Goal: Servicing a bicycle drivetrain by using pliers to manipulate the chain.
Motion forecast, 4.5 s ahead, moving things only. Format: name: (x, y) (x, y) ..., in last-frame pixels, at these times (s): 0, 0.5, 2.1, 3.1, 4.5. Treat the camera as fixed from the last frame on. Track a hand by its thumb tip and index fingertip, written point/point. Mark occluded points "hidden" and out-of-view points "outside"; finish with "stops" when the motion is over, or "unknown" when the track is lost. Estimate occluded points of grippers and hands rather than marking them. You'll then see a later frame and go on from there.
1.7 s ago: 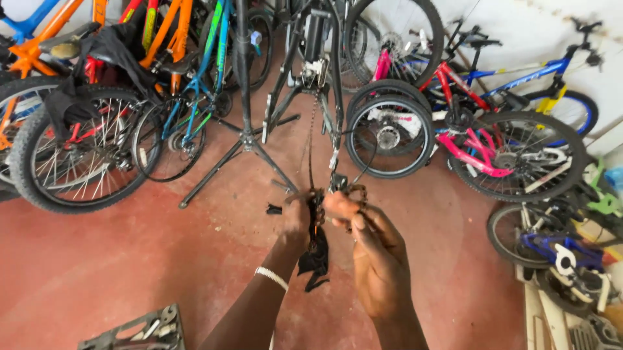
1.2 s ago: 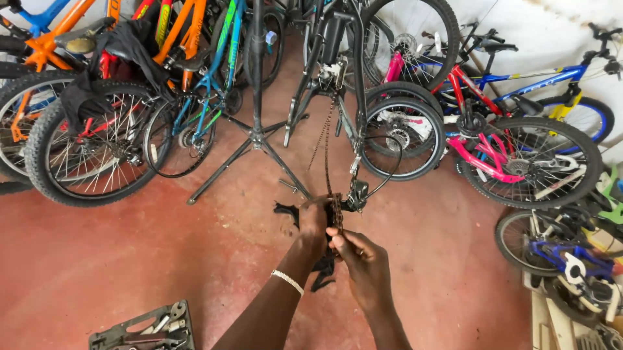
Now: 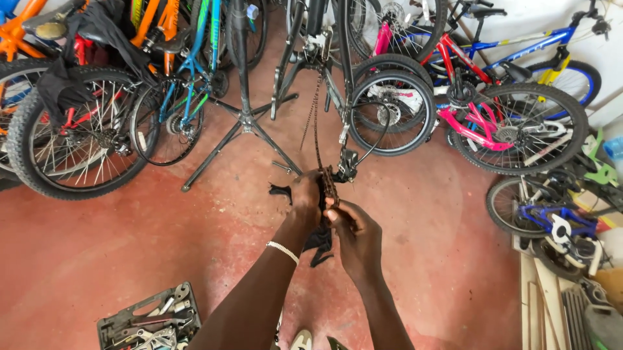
bicycle chain: (324, 175) (329, 178) (329, 156) (219, 91) (219, 91)
black bicycle frame with pink saddle: (316, 41) (316, 41) (316, 41) (316, 41) (261, 22)
rear derailleur: (347, 165) (352, 169) (357, 168) (353, 180) (209, 162)
left hand: (321, 171)/(321, 175) (326, 176)/(333, 173) (330, 166)/(339, 174) (257, 105)/(259, 116) (208, 82)/(206, 63)
right hand: (332, 211)/(329, 199) (332, 222)/(332, 214) (314, 251)/(313, 253) (379, 69)/(376, 70) (255, 164)/(247, 174)

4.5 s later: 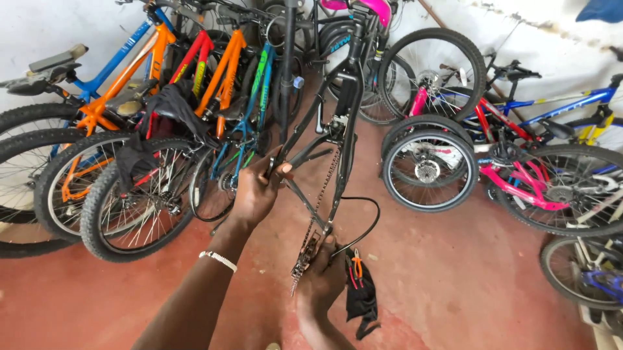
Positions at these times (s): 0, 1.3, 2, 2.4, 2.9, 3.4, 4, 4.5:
bicycle chain: (319, 202) (319, 202) (319, 202) (319, 202) (319, 202) (319, 202) (190, 310) (219, 298)
black bicycle frame with pink saddle: (339, 117) (354, 111) (331, 121) (335, 105) (311, 116) (318, 117) stops
rear derailleur: (308, 255) (235, 275) (235, 275) (235, 275) (235, 275) (221, 290) (236, 280) (234, 275)
left hand: (289, 168)/(285, 149) (310, 147)/(300, 172) (248, 173)/(238, 199) (238, 162)/(236, 168) (227, 154)/(224, 162) (222, 237)/(221, 234) (193, 320)/(189, 311) (221, 308)/(220, 304)
right hand: (331, 242)/(320, 250) (360, 130)/(353, 147) (310, 169)/(297, 184) (300, 160)/(284, 175) (307, 191)/(303, 193) (223, 288)/(220, 260) (254, 272)/(243, 271) (249, 252)/(237, 258)

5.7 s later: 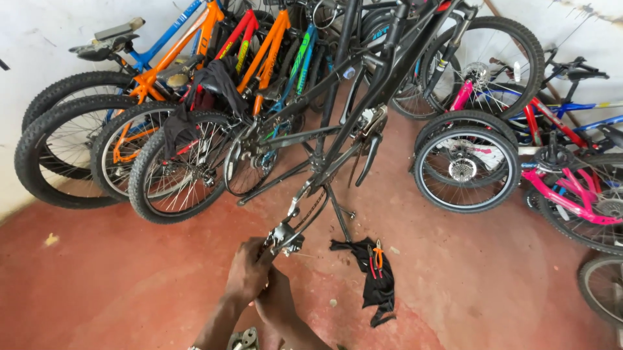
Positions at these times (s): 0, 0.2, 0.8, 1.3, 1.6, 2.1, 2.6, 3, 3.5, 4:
bicycle chain: (310, 212) (309, 211) (285, 271) (302, 251) (299, 233) (313, 227) (317, 232) (319, 229) (330, 220) (319, 230)
left hand: (273, 250)/(269, 256) (270, 254)/(279, 256) (279, 258)/(276, 245) (257, 265)/(260, 251) (260, 253)/(268, 235) (280, 247)/(292, 211) (275, 238)/(291, 216) (299, 215)/(306, 216) (299, 195)/(305, 199) (295, 208)/(303, 213)
right hand: (253, 288)/(251, 279) (249, 289)/(247, 300) (298, 275)/(298, 272) (316, 251)/(315, 246) (312, 231)/(311, 227) (329, 223)/(327, 220) (341, 224)/(337, 218) (347, 219)/(342, 212) (352, 213)/(347, 207) (340, 221)/(340, 222)

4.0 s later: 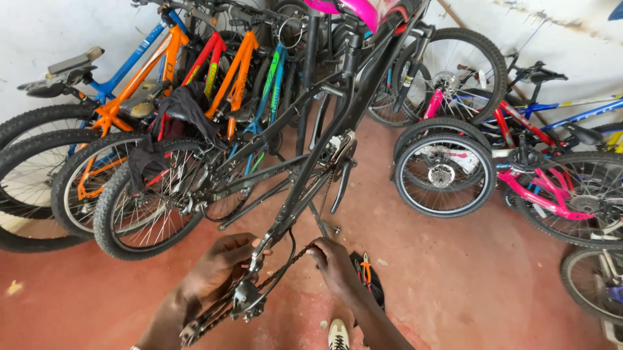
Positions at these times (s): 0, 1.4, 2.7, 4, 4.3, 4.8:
bicycle chain: (290, 262) (319, 215) (307, 238) (303, 240) (296, 248) (316, 236)
left hand: (255, 247)/(265, 251) (308, 282)/(307, 273) (297, 251)/(292, 245) (294, 249)/(288, 243) (293, 262)/(289, 253) (267, 266)/(262, 256)
right hand: (308, 253)/(308, 253) (307, 227)/(307, 228) (306, 240)/(306, 234) (302, 243)/(303, 235) (305, 246)/(305, 239) (304, 248)/(317, 238)

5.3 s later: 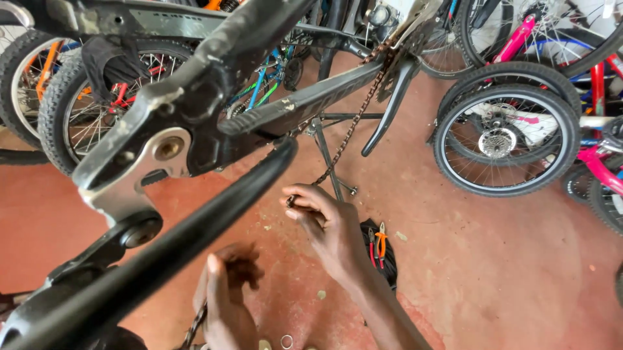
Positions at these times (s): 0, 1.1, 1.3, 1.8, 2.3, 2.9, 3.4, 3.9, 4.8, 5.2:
bicycle chain: (326, 173) (257, 215) (244, 225) (247, 204) (247, 197) (257, 192) (255, 192) (258, 200) (198, 271) hidden
left hand: (210, 263)/(244, 249) (293, 180)/(295, 188) (299, 184)/(299, 197) (284, 177)/(281, 185) (286, 167)/(288, 178) (285, 181)/(292, 193) (284, 179)/(293, 192) (287, 180)/(293, 194) (303, 213)/(282, 198) (413, 216)/(419, 222)
right hand: (293, 217)/(287, 192) (310, 194)/(302, 193) (311, 198)/(301, 188) (311, 197)/(301, 177) (310, 186)/(299, 183) (304, 188)/(298, 176) (301, 183)/(293, 173) (305, 182)/(286, 162) (436, 222)/(417, 222) (458, 231)/(440, 226)

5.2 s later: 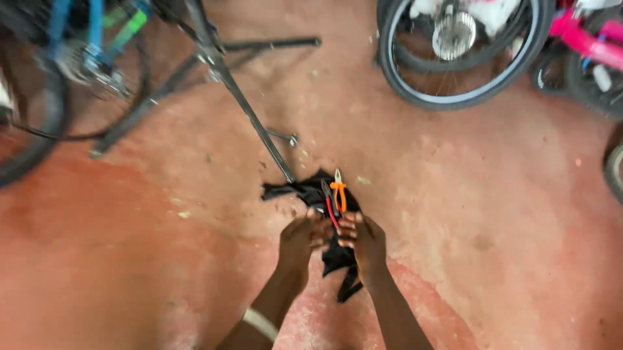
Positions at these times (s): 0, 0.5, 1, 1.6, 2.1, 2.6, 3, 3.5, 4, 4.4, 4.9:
bicycle chain: hidden hidden hidden hidden (140, 223) (217, 215) (245, 220) (257, 243) (206, 273) (203, 282) (213, 278)
orange-handled pliers: (339, 191) (334, 171) (336, 167) (318, 224) (322, 193) (324, 187) (329, 207) (294, 234) (289, 229) (306, 233) (293, 237)
left hand: (309, 216)/(320, 219) (328, 171)/(329, 180) (319, 185)/(326, 182) (274, 248)/(281, 231) unknown
right hand: (358, 218)/(347, 216) (346, 187)/(352, 187) (332, 198)/(335, 191) (302, 237)/(295, 221) (304, 206)/(303, 189) (305, 187)/(315, 167) (312, 198)/(308, 179) (272, 235)/(266, 232) (269, 242)/(271, 238) (278, 227)/(279, 227) (259, 246)/(265, 240)

